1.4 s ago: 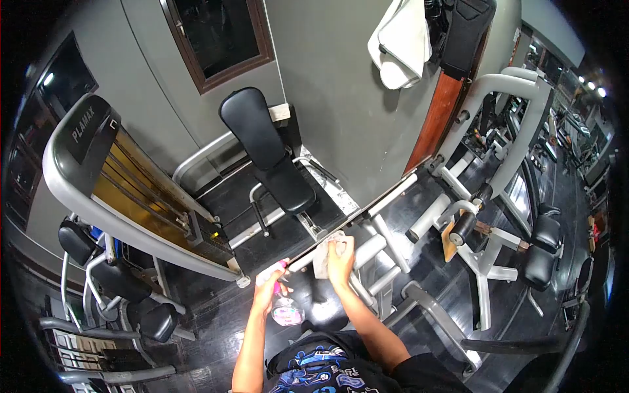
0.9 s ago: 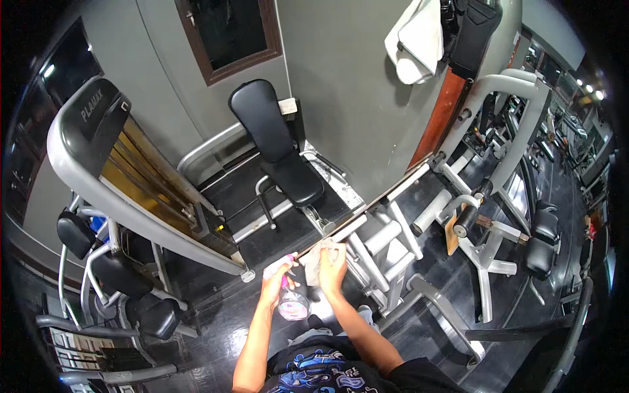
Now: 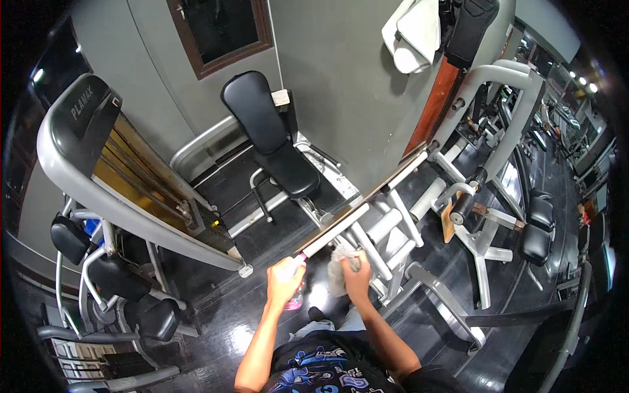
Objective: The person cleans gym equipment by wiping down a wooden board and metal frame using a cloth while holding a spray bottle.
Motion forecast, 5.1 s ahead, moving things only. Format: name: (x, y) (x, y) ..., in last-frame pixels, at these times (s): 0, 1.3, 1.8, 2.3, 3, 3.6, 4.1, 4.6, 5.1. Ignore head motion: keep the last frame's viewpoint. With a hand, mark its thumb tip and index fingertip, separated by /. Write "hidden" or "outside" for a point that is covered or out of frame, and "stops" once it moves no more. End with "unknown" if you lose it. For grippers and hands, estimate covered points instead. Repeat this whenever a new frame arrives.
clear spray bottle with pink nozzle: (294, 292) (297, 275) (310, 276) (320, 271) (329, 265) (353, 257) (353, 247) stops
grey cleaning cloth: (340, 267) (331, 252) (339, 246) (353, 234) (376, 213) (356, 219) stops
left hand: (303, 266)/(302, 269) (304, 269)/(303, 264) (315, 259)/(317, 260) (326, 253)/(328, 252) (333, 248)/(334, 245) (357, 242)/(356, 245) (353, 230)/(351, 234) stops
right hand: (340, 258)/(346, 257) (322, 253)/(324, 242) (334, 244)/(336, 235) (348, 231)/(350, 223) (381, 202)/(383, 199) (362, 203)/(357, 204) (358, 208)/(356, 204) (354, 205)/(349, 204) (354, 205)/(350, 207)

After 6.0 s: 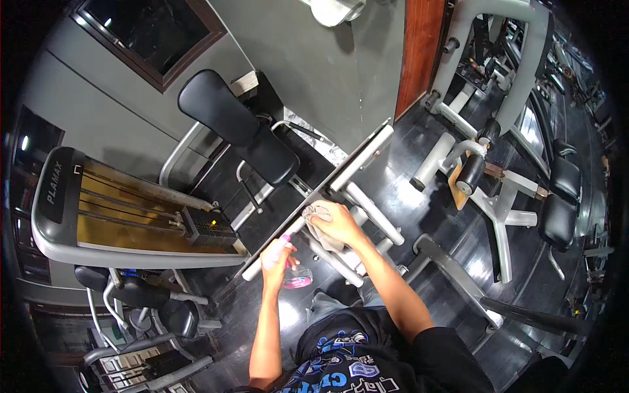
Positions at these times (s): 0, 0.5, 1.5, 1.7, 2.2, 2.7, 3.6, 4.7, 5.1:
clear spray bottle with pink nozzle: (294, 270) (286, 283) (246, 300) (244, 300) (248, 300) (248, 303) (239, 306) stops
grey cleaning cloth: (321, 226) (319, 230) (280, 258) (295, 241) (299, 241) (282, 266) (261, 288) (264, 293) (271, 289)
left hand: (289, 245)/(291, 245) (284, 262)/(286, 258) (242, 275)/(246, 273) (236, 274)/(238, 268) (247, 277)/(251, 271) (241, 281)/(245, 265) (234, 279)/(242, 269) (234, 285)/(240, 284) (242, 284)/(247, 280)
right hand: (310, 219)/(311, 209) (310, 227)/(308, 214) (277, 255)/(275, 249) (295, 235)/(297, 227) (305, 230)/(314, 228) (284, 255)/(290, 252) (264, 275)/(269, 275) (267, 277)/(252, 279) (273, 272)/(261, 274)

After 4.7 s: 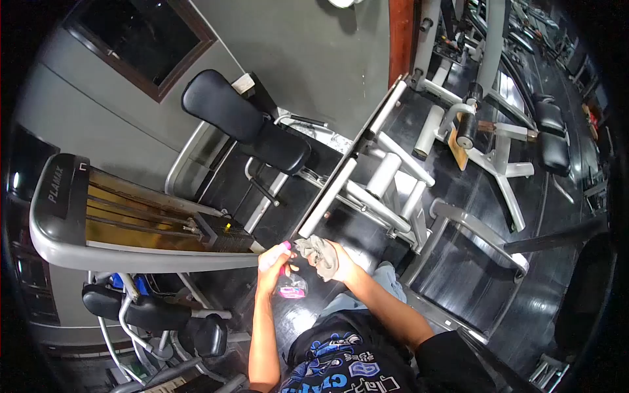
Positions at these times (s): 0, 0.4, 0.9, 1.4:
clear spray bottle with pink nozzle: (291, 280) (296, 275) (312, 268) (357, 228)
grey cleaning cloth: (319, 255) (323, 253) (360, 230) (415, 207)
left hand: (287, 252)/(292, 251) (296, 248)/(300, 244) (323, 244)/(326, 241) (365, 192)/(366, 194)
right hand: (320, 237)/(304, 243) (323, 233)/(310, 239) (367, 213)/(350, 216) (422, 199)/(411, 194)

